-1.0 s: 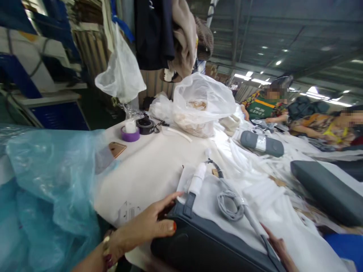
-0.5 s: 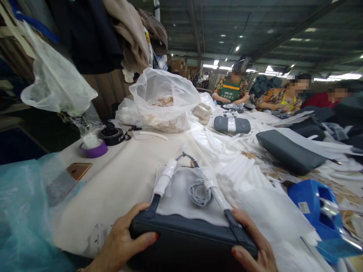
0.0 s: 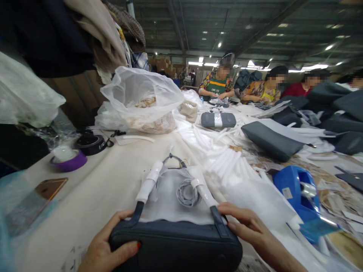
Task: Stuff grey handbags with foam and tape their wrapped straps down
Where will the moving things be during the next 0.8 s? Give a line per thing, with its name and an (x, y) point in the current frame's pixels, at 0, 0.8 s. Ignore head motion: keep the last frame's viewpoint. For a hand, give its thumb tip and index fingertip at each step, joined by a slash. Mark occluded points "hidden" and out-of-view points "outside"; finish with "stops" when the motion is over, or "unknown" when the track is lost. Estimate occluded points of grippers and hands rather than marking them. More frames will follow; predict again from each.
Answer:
right hand: (229, 222)/(216, 215) (232, 218)/(223, 222)

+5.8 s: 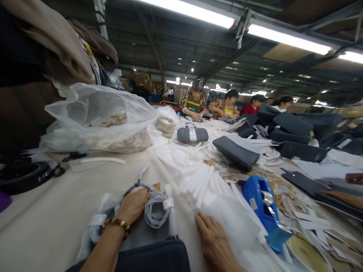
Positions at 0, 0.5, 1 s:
grey handbag with wrapped straps: hidden (142, 232) (143, 213)
bunch of white foam tubes: (201, 183) (202, 180) (214, 171)
right hand: (209, 234)/(195, 218) (183, 200)/(177, 200) (194, 178)/(190, 174)

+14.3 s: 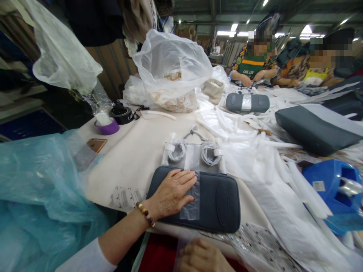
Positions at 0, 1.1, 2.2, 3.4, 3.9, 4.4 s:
translucent white wrapping strip: (191, 193) (189, 190) (190, 204) (189, 206) (192, 188) (193, 182)
left hand: (193, 198)/(198, 180) (189, 186)/(195, 173) (194, 205)/(198, 178) (192, 216)/(198, 180) (184, 202)/(197, 177) (179, 193)/(194, 179)

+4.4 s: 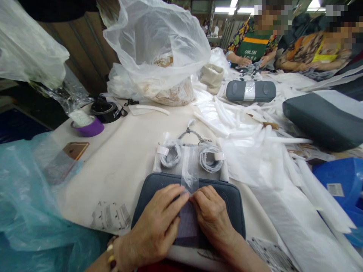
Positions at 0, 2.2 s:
grey handbag with wrapped straps: (190, 206) (186, 212)
left hand: (172, 213)/(190, 196) (183, 224)/(193, 213)
right hand: (194, 195)/(194, 208) outside

